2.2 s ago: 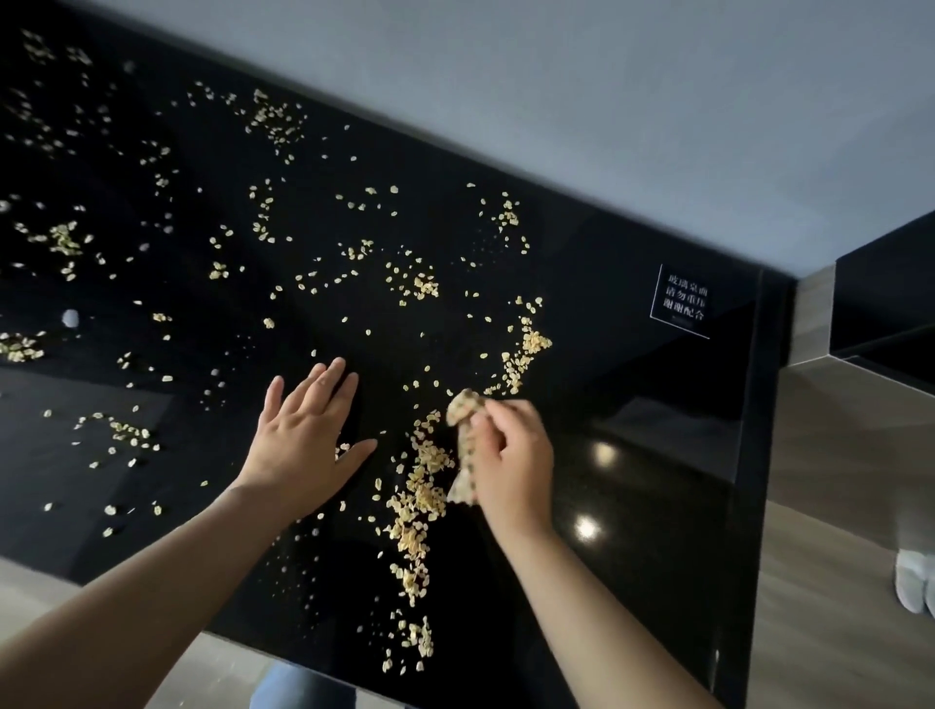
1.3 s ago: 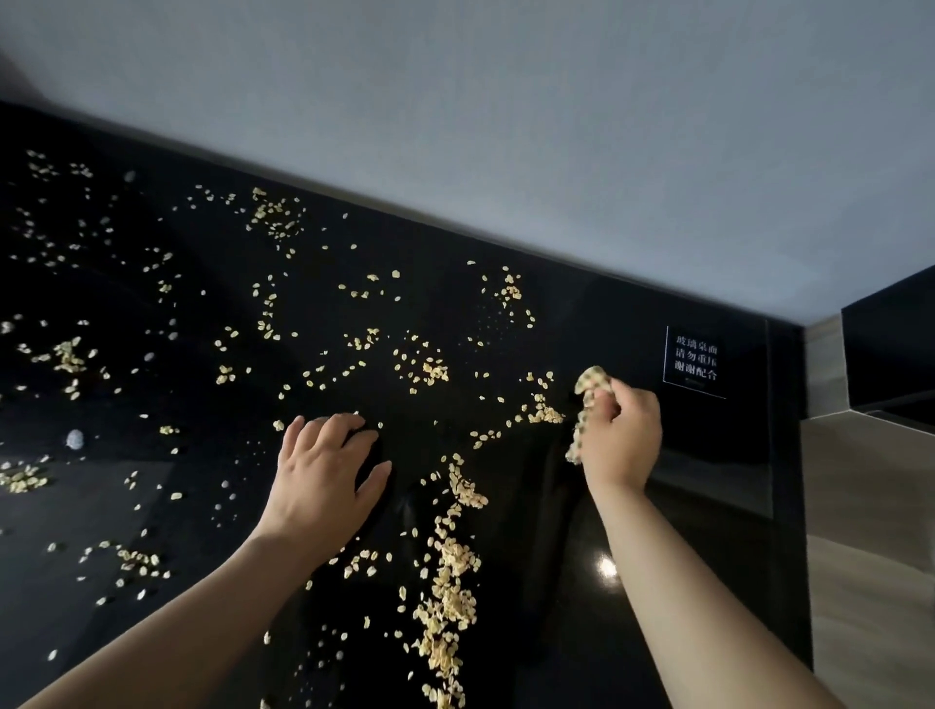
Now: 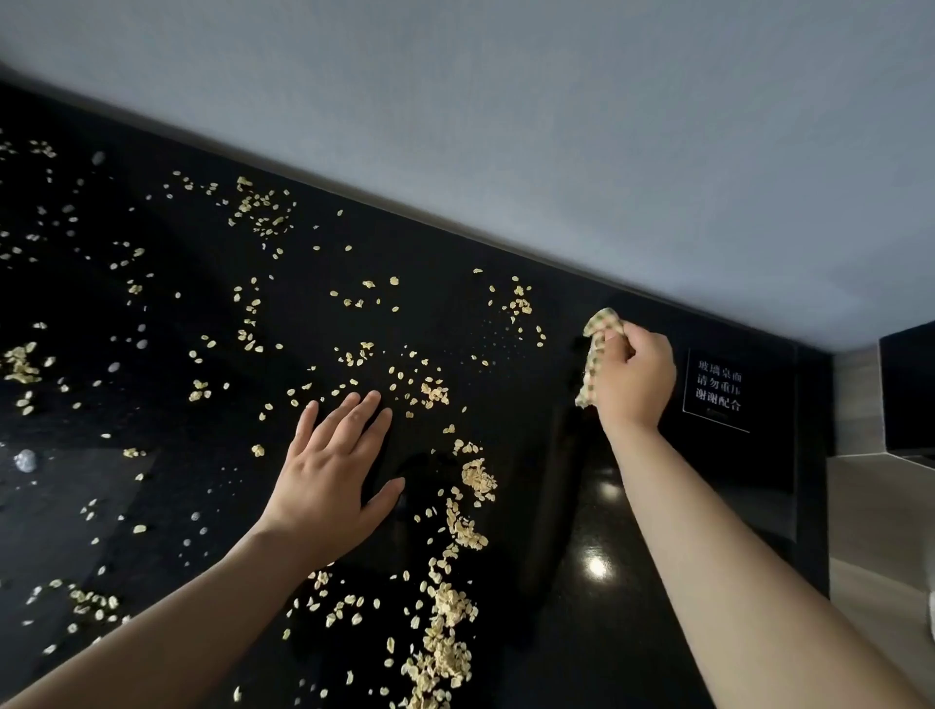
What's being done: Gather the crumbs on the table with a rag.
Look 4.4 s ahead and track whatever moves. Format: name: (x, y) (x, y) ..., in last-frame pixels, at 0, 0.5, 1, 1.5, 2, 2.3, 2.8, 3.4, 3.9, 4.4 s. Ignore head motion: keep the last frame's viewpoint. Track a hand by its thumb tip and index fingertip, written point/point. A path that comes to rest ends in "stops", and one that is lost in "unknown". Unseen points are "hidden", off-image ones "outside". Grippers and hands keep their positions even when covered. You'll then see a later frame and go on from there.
checkered rag: (596, 351) (556, 340) (492, 355) (489, 297) (504, 265) (433, 340) (419, 261) (446, 352) (446, 316) (499, 407)
oat flake crumbs: (447, 611) (447, 611) (459, 546) (460, 536) (460, 524) (457, 519) (456, 519) (448, 564) (438, 588) (438, 588)
left hand: (402, 480)/(384, 421) (402, 405)/(378, 356) (403, 389)/(377, 336) (400, 395)/(378, 342) (396, 394)/(377, 340) (392, 393)/(375, 343) (388, 396)/(372, 349) (361, 485)/(349, 429) (345, 500)/(337, 434) (341, 500)/(336, 431)
right hand: (616, 335)/(614, 329) (583, 315)/(579, 308) (505, 335)/(499, 330) (505, 278)/(500, 278) (520, 247)/(518, 249) (438, 316)/(429, 308) (430, 254)/(426, 248) (462, 353)/(460, 341) (458, 303)/(459, 297) (513, 376)/(512, 364)

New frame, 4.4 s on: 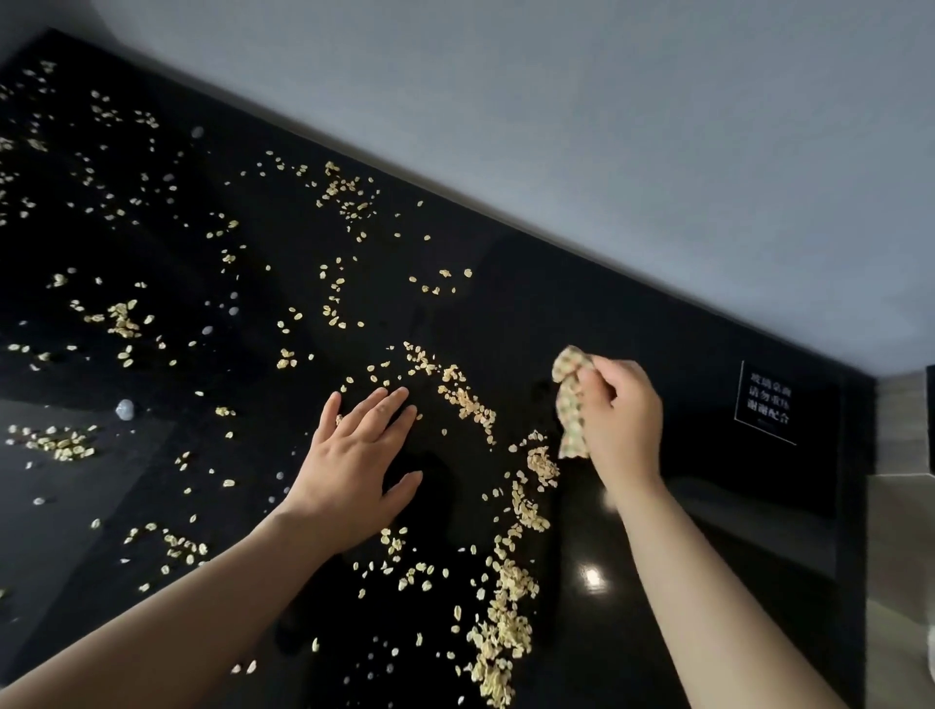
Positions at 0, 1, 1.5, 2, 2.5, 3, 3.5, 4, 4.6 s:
checkered rag: (570, 398) (473, 461) (554, 524) (553, 553) (510, 603) (437, 605) (499, 662) outside outside
oat flake crumbs: (510, 570) (490, 620) (490, 583) (454, 580) (446, 611) (429, 551) (426, 567) stops
left hand: (422, 471)/(411, 408) (395, 529)/(382, 456) (390, 538)/(384, 447) (372, 555)/(368, 463) (340, 652)/(339, 523) outside/(323, 581) (333, 702)/(323, 582) (332, 705)/(321, 584) outside/(246, 617)
right hand: (588, 369)/(584, 359) (493, 456)/(492, 439) (569, 517)/(573, 496) (580, 534)/(582, 515) (544, 581)/(546, 553) (460, 598)/(459, 567) (513, 670)/(516, 638) outside outside

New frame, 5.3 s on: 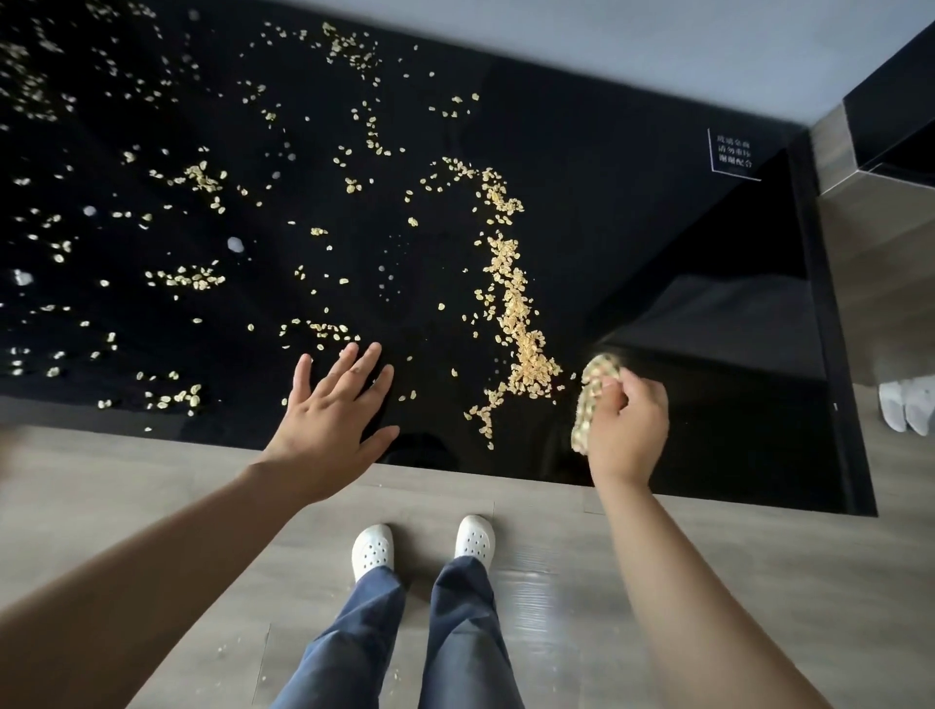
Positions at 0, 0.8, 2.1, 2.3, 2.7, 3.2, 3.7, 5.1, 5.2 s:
checkered rag: (590, 399) (539, 329) (514, 232) (453, 260) (532, 197) (510, 180) (447, 210) (431, 144) (424, 169)
oat flake crumbs: (514, 314) (504, 307) (461, 348) (457, 360) (464, 367) (464, 351) (467, 356) (460, 342) (460, 342)
left hand: (397, 419)/(388, 358) (399, 372)/(383, 331) (402, 315)/(381, 294) (391, 280)/(376, 278) (381, 245)/(355, 197) (379, 245)/(356, 208) (377, 253)/(355, 216) (353, 184)/(324, 153) (354, 183)/(326, 152)
right hand: (615, 384)/(618, 372) (550, 326)/(551, 316) (527, 227)/(524, 222) (470, 244)/(465, 237) (547, 177)/(545, 177) (525, 152)/(522, 152) (456, 188)/(448, 183) (439, 130)/(435, 129) (431, 149)/(425, 149)

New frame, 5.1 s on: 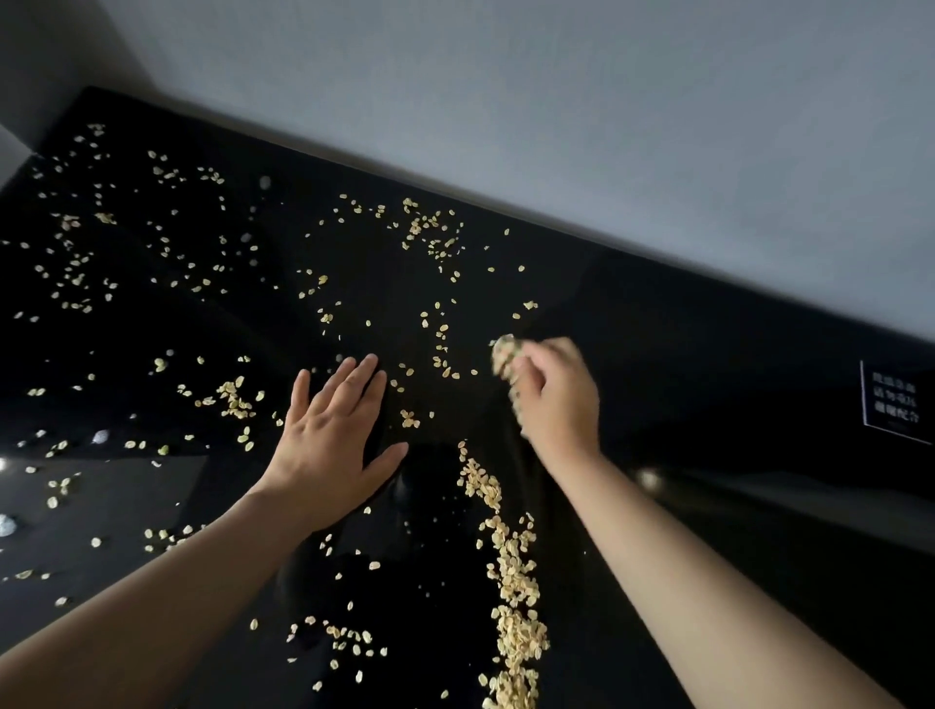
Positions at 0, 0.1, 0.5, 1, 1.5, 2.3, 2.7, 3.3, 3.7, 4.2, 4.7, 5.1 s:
checkered rag: (508, 368) (496, 405) (582, 281) (592, 271) (507, 309) (519, 240) (429, 301) (390, 282) (439, 187) (378, 303) (407, 329) (462, 311)
oat flake crumbs: (513, 592) (513, 592) (513, 592) (513, 592) (513, 592) (513, 592) (500, 527) (489, 502) (476, 480) (471, 467) (491, 488) (505, 529)
left hand: (406, 443)/(379, 370) (408, 443)/(382, 370) (416, 422)/(385, 365) (415, 414)/(387, 359) (415, 410)/(387, 356) (405, 400)/(387, 354) (396, 382)/(380, 347) (342, 368)/(297, 324) (333, 363)/(299, 322) (328, 363)/(299, 321) (326, 364)/(300, 322) (333, 410)/(314, 353)
right hand: (521, 358)/(516, 348) (508, 386)/(500, 377) (600, 268)/(593, 270) (618, 248)/(612, 246) (517, 272)/(511, 265) (533, 211)/(527, 213) (433, 278)/(428, 276) (402, 272)/(398, 265) (443, 162)/(435, 170) (378, 283)/(367, 279) (416, 325)/(413, 311) (472, 294)/(473, 281)

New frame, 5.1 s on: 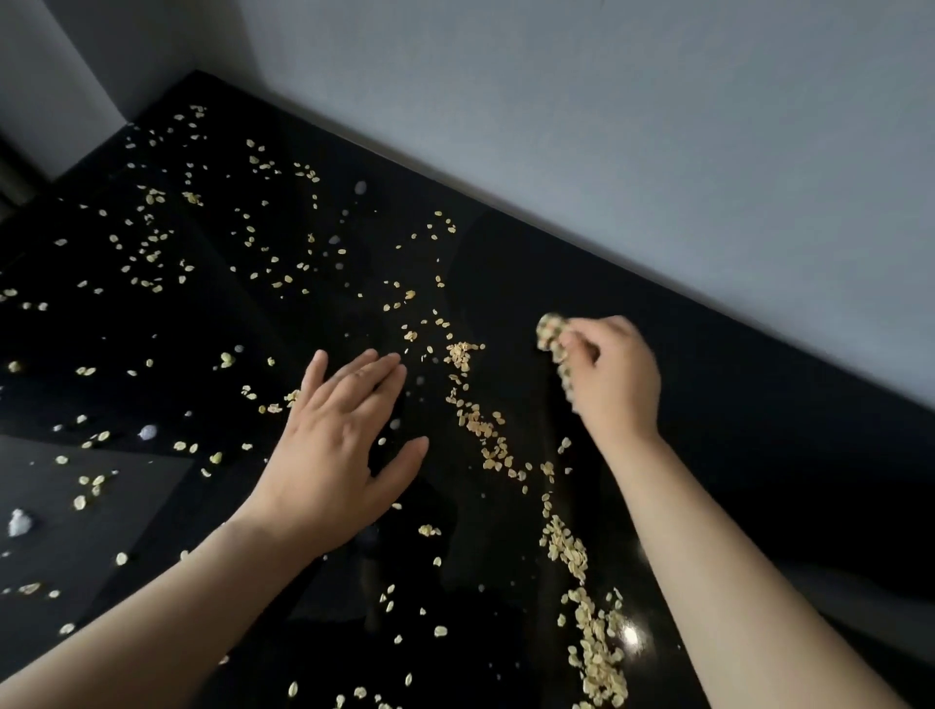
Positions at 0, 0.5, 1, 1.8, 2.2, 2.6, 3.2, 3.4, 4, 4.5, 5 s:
checkered rag: (557, 348) (548, 375) (472, 430) (619, 511) (542, 561) (657, 588) (687, 683) (556, 648) outside outside outside
oat flake crumbs: (580, 585) (580, 585) (593, 650) outside outside outside outside (523, 679) outside outside outside
left hand: (425, 438)/(402, 370) (421, 492)/(398, 424) (410, 496)/(388, 430) (428, 627)/(408, 529) (419, 634)/(393, 539) (419, 641)/(389, 542) (419, 674)/(391, 550) outside/(381, 609) outside/(353, 695) outside outside
right hand: (573, 331)/(571, 318) (563, 335)/(555, 325) (483, 408)/(471, 396) (640, 490)/(638, 467) (558, 523)/(548, 502) (676, 596)/(673, 570) (710, 672)/(705, 642) (576, 656)/(576, 621) outside outside outside

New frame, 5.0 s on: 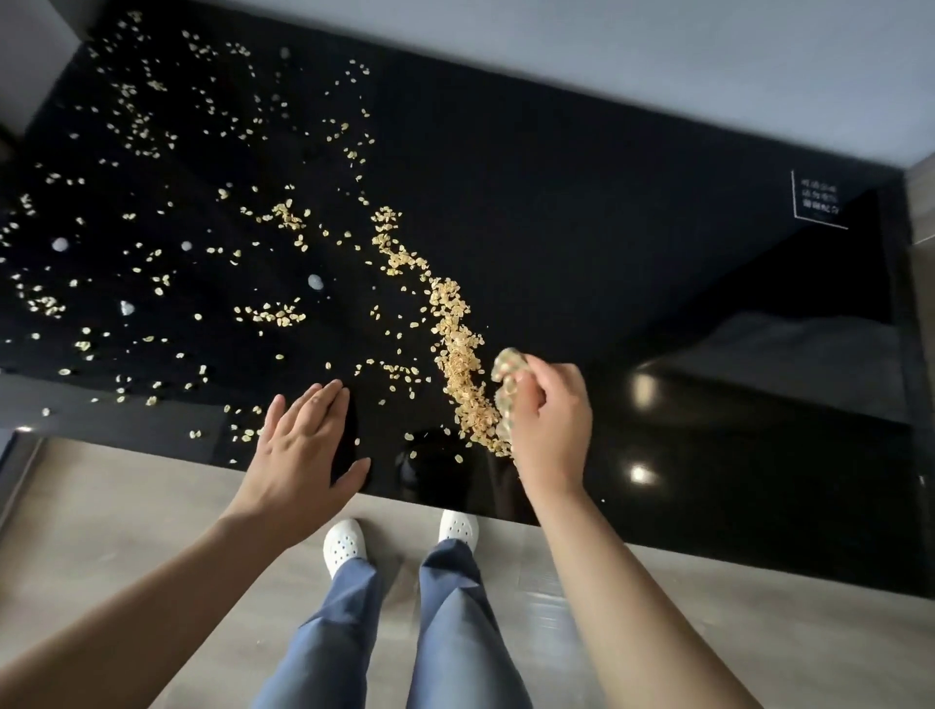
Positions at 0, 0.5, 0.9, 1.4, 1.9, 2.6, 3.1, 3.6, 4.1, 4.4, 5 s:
checkered rag: (507, 386) (514, 451) (536, 462) (511, 399) (434, 385) (429, 325) (387, 309) (371, 210) (382, 143) (335, 199) (345, 84)
oat flake crumbs: (460, 365) (461, 362) (456, 356) (456, 356) (419, 378) (417, 406) (418, 429) (431, 439) (452, 421) stops
left hand: (367, 459)/(341, 394) (355, 465)/(339, 392) (343, 464)/(336, 393) (313, 432)/(299, 360) (289, 427)/(278, 356) (304, 343)/(276, 280) (317, 337)/(282, 285) (304, 320)/(280, 287) (276, 200)/(255, 172) (278, 184)/(252, 157) (262, 171)/(241, 144)
right hand: (526, 375)/(526, 359) (531, 452)/(535, 434) (560, 447)/(563, 433) (542, 376)/(544, 365) (453, 357)/(453, 343) (443, 292)/(439, 280) (397, 295)/(391, 284) (381, 196)/(377, 190) (385, 114)/(386, 112) (344, 181)/(336, 178) (351, 65)/(349, 66)

